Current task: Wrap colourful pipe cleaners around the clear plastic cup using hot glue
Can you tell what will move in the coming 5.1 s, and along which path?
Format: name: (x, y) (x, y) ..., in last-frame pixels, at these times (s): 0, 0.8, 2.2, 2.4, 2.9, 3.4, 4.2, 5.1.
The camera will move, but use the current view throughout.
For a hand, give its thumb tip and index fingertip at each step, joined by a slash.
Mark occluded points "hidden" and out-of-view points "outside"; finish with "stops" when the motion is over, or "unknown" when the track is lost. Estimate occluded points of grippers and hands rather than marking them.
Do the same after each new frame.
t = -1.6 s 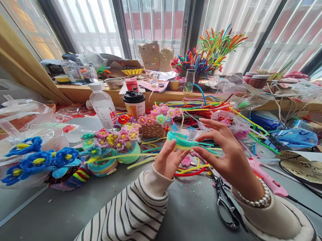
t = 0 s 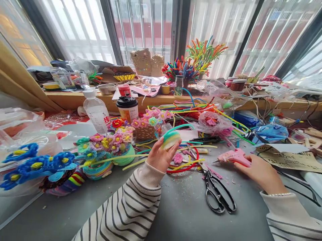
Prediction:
pink hot glue gun: (235, 158) (196, 124) (196, 124) (198, 124) (200, 123) (202, 123) (205, 122) (209, 119)
left hand: (164, 137)/(172, 133) (162, 137)/(168, 135) (164, 138)/(171, 135) (164, 138)/(171, 135) (164, 139)/(171, 135) (163, 139)/(172, 134) (161, 138)/(171, 134) (157, 140)/(172, 134)
right hand: (234, 160)/(241, 161) (195, 132)/(208, 126) (198, 133)/(210, 128) (199, 133)/(211, 128) (201, 133)/(212, 128) (202, 132)/(215, 128) (206, 132)/(219, 130) (209, 132)/(221, 130)

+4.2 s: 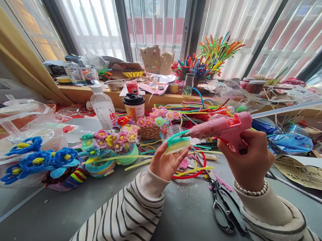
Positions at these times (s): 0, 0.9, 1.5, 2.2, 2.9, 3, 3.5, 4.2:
pink hot glue gun: (227, 129) (232, 129) (233, 129) (233, 129) (233, 128) (233, 129) (233, 129) (235, 129)
left hand: (167, 141)/(179, 137) (164, 143)/(181, 137) (162, 142)/(180, 137) stops

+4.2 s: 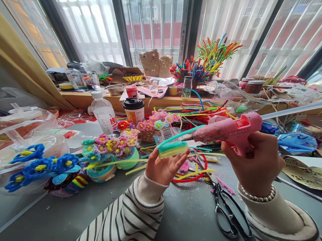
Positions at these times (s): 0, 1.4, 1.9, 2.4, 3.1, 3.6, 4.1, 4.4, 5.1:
pink hot glue gun: (233, 131) (238, 132) (239, 132) (240, 132) (243, 132) (241, 132) (239, 131) (235, 131) (230, 148)
left hand: (159, 146)/(176, 137) (154, 150)/(176, 139) (153, 150)/(177, 141) (151, 148)/(175, 138) (151, 150)/(173, 135) (149, 151)/(176, 137) (145, 153)/(175, 139) (149, 152)/(176, 139) (159, 142)/(176, 136)
right hand: (223, 140)/(239, 139) (225, 141)/(243, 139) (226, 141)/(244, 140) (228, 143)/(244, 141) (227, 142)/(245, 144) (228, 140)/(245, 143) (227, 141)/(245, 141) (225, 140)/(241, 140) (228, 154)/(235, 152)

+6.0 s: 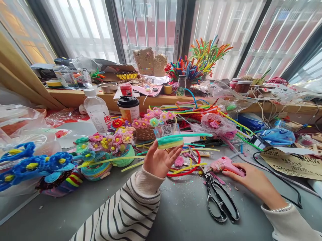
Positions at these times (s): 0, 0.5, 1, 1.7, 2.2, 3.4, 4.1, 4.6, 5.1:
clear plastic cup wrapped with pipe cleaners: (169, 137) (174, 142) (175, 143) (178, 154) (179, 160) (175, 174) (177, 162) (179, 155) (181, 151)
left hand: (159, 139)/(173, 134) (163, 142)/(176, 137) (167, 144)/(176, 139) (165, 157)/(180, 139) (163, 161)/(186, 148) (166, 157)/(180, 154) unknown
right hand: (225, 170)/(230, 169) (210, 138)/(205, 135) (202, 143)/(207, 149) (207, 159)/(215, 167) (205, 165)/(213, 174) (203, 171)/(208, 178) (196, 175)/(200, 181) (192, 158)/(184, 134) (191, 159)/(187, 152)

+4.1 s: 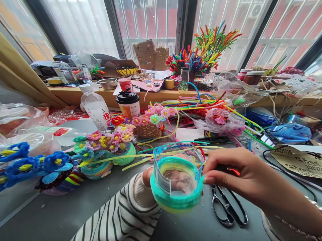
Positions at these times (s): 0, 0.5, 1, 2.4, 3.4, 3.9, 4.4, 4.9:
clear plastic cup wrapped with pipe cleaners: (179, 163) (181, 155) (183, 151) (182, 144) (170, 138) (167, 137) (165, 137) (166, 139)
pink hot glue gun: (233, 171) (233, 171) (233, 171) (233, 171) (233, 171) (233, 171) (241, 169) hidden
right hand: (200, 180)/(205, 187) (196, 160)/(186, 132) (195, 160)/(190, 152) (187, 155)/(192, 156) (216, 145)/(211, 142) (233, 174)/(240, 169) (234, 165)/(241, 166) (210, 147)/(229, 144)

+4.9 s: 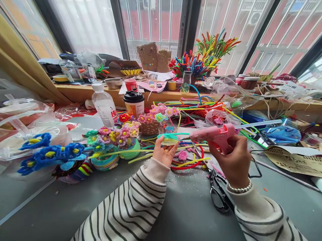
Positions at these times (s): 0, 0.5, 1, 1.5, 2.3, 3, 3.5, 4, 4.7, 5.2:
pink hot glue gun: (217, 135) (202, 135) (202, 134) (203, 134) (208, 135) (211, 135) (213, 135) (215, 135) (219, 135) (222, 134)
left hand: (164, 136)/(168, 138) (167, 137)/(174, 139) (168, 137)/(175, 139) (168, 138)/(176, 140) (168, 137)/(175, 139) (168, 137)/(177, 139) (168, 137)/(177, 139) (168, 137)/(178, 139) (167, 136)/(178, 138) (166, 136)/(181, 138)
right hand: (209, 143)/(226, 140) (201, 141)/(210, 137) (201, 140)/(211, 137) (202, 140)/(211, 138) (206, 141)/(216, 140) (209, 142)/(219, 139) (209, 143)/(220, 140) (211, 143)/(222, 140) (213, 143)/(225, 142) (215, 143)/(228, 143)

